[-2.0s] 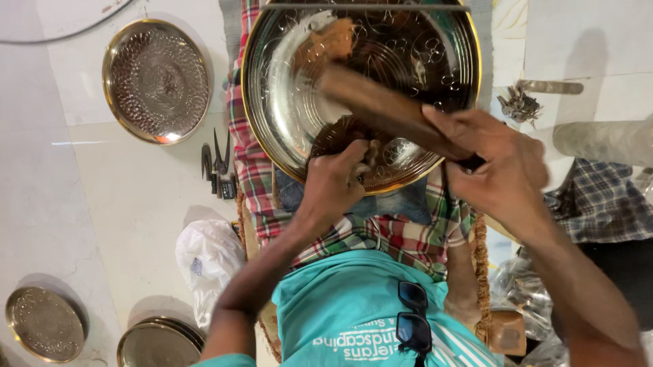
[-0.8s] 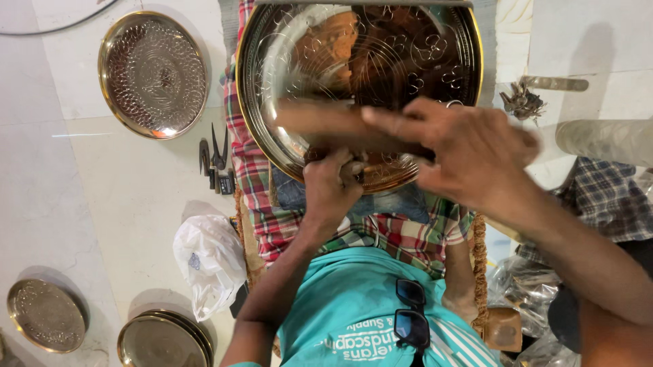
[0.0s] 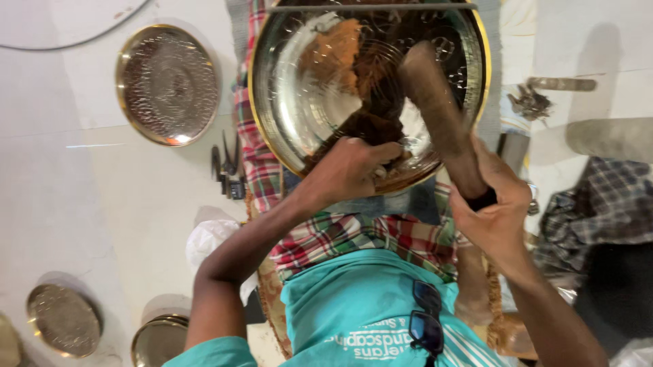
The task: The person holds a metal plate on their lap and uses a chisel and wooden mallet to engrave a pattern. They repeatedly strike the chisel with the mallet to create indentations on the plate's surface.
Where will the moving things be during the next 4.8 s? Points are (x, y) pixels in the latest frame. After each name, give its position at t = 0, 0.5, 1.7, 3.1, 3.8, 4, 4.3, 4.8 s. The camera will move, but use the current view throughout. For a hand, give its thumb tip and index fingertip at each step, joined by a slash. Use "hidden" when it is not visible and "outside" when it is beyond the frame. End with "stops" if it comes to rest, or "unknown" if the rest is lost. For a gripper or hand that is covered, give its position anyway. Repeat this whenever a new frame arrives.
wooden stick mallet: (452, 135) (422, 275) (308, 157) (294, 94) (312, 95) (318, 99) (308, 85) (307, 107)
small metal chisel: (393, 163) (335, 255) (284, 164) (289, 114) (301, 117) (301, 115) (299, 110) (274, 112)
left hand: (372, 177)/(398, 156) (343, 258)/(360, 250) (278, 168)/(285, 155) (288, 120)/(284, 106) (299, 119)/(301, 104) (300, 118)/(304, 106) (294, 118)/(301, 104) (279, 118)/(276, 109)
right hand: (455, 185)/(475, 128) (407, 321)/(436, 280) (321, 180)/(316, 153) (308, 106)/(289, 87) (328, 109)/(307, 89) (335, 113)/(319, 94) (314, 99)/(310, 76) (309, 125)/(311, 104)

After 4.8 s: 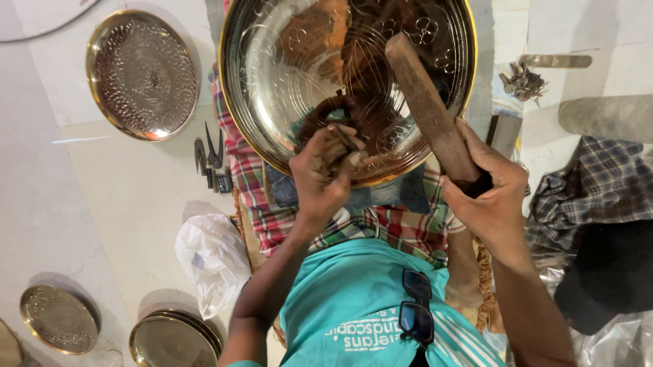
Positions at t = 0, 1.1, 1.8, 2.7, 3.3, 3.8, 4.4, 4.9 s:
wooden stick mallet: (441, 127) (373, 20) (261, 92) (315, 95) (283, 57) (263, 37) (269, 47) (264, 51)
small metal chisel: (344, 139) (341, 74) (252, 89) (275, 85) (260, 57) (256, 65) (257, 57) (252, 51)
left hand: (357, 153)/(353, 131) (329, 89)/(341, 74) (246, 95)/(255, 85) (269, 91)/(278, 80) (255, 63)/(260, 51) (253, 68)/(256, 59) (252, 63)/(262, 47) (249, 56)/(256, 46)
right hand: (444, 175)/(459, 119) (392, 63)/(386, 15) (254, 101)/(268, 68) (316, 116)/(320, 89) (294, 74)/(290, 50) (269, 54)/(268, 31) (279, 66)/(274, 45) (270, 68)/(270, 46)

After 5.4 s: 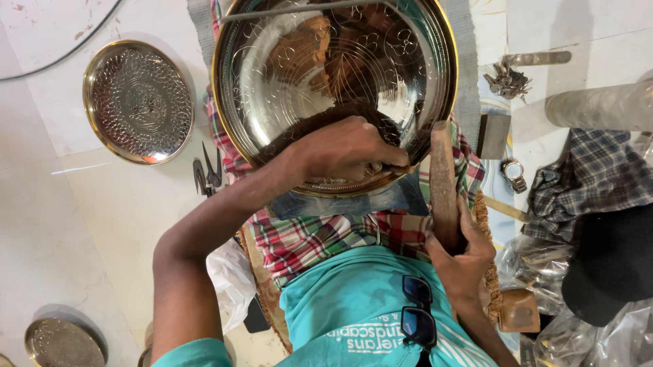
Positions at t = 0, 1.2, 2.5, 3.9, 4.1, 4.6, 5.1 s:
wooden stick mallet: (444, 194) (575, 221) outside outside outside outside (630, 303)
small metal chisel: (398, 168) (457, 232) outside (507, 341) (510, 359) (491, 341) (475, 276)
left hand: (367, 166)/(410, 159) (425, 250)/(465, 219) outside (482, 340)/(517, 339) (456, 337)/(531, 358) (443, 319)/(510, 338) (451, 286)/(482, 263)
right hand: (424, 218)/(456, 177) (586, 283)/(611, 229) outside outside outside outside (629, 350)/outside

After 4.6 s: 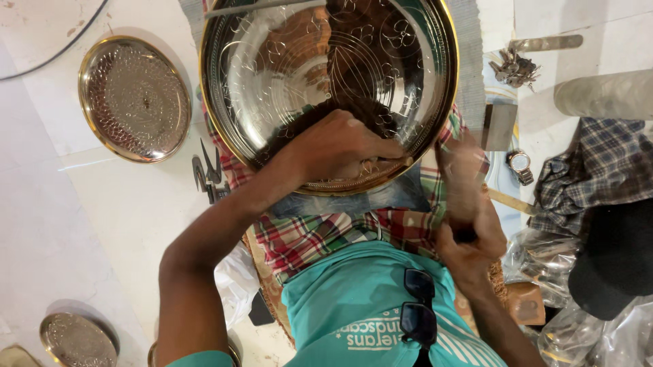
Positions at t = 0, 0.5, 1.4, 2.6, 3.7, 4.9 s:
wooden stick mallet: (463, 192) (467, 85) (513, 80) outside hidden hidden
small metal chisel: (396, 161) (387, 122) (429, 111) (554, 112) (613, 199) outside
left hand: (362, 154)/(406, 152) (373, 137)/(388, 106) (421, 118)/(433, 97) (525, 130)/(575, 97) (555, 220)/(634, 179) outside
right hand: (444, 204)/(472, 175) (479, 131)/(491, 65) (557, 127)/(530, 52) outside unknown

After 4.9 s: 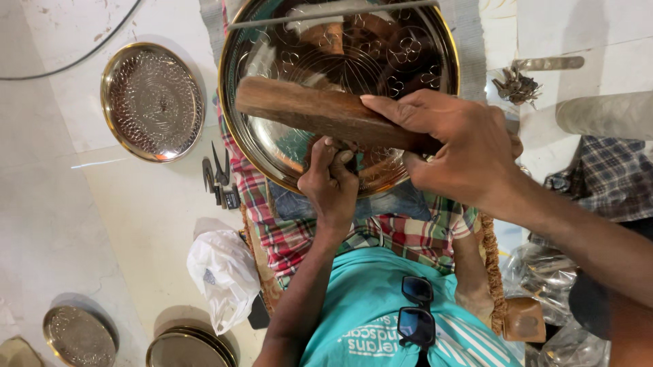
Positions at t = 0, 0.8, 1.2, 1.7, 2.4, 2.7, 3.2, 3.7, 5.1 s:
wooden stick mallet: (372, 120) (457, 145) (479, 206) (453, 158) (428, 123) (437, 126) (354, 125) (398, 126) (411, 201)
small metal chisel: (340, 149) (388, 141) (405, 161) (360, 157) (361, 165) (354, 160) (324, 159) (364, 165) (337, 204)
left hand: (336, 150)/(336, 136) (378, 159)/(393, 127) (374, 143)/(413, 147) (348, 168)/(363, 148) (349, 159)/(355, 151) (343, 153)/(346, 150) (320, 159)/(315, 147) (347, 165)/(361, 153) (333, 204)/(350, 184)
right hand: (408, 150)/(368, 98) (460, 190)/(479, 123) (456, 211)/(490, 172) (488, 194)/(468, 142) (440, 132)/(381, 109) (448, 147)/(383, 112) (391, 155)/(332, 102) (457, 171)/(449, 100) (454, 253)/(435, 195)

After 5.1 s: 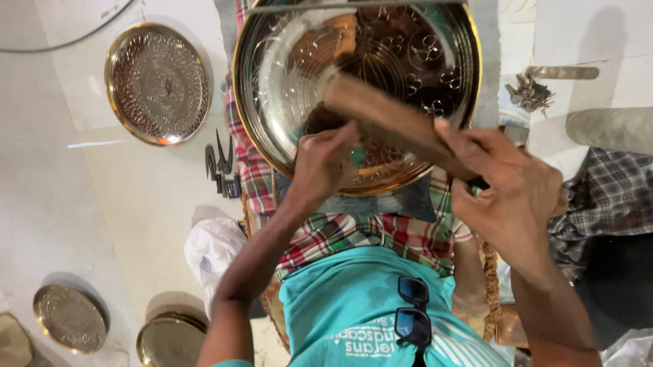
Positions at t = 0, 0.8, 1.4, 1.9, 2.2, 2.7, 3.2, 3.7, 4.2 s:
wooden stick mallet: (423, 138) (379, 197) (359, 185) (380, 151) (370, 140) (297, 107) (345, 116) (305, 104) (342, 113)
small metal chisel: (356, 144) (346, 163) (323, 154) (324, 139) (302, 143) (291, 143) (296, 153) (290, 138) (294, 151)
left hand: (352, 146)/(369, 123) (323, 152)/(359, 159) (300, 144)/(331, 147) (302, 147)/(325, 129) (294, 152)/(297, 131) (287, 154)/(287, 135) (291, 153)/(288, 139) (289, 141)/(284, 127) (296, 148)/(293, 132)
right hand: (457, 185)/(445, 130) (357, 209)/(383, 175) (333, 179)/(355, 158) (376, 175)/(383, 142) (393, 161)/(364, 126) (335, 133)/(300, 92) (347, 143)/(295, 117) (334, 126)/(281, 90) (342, 141)/(293, 115)

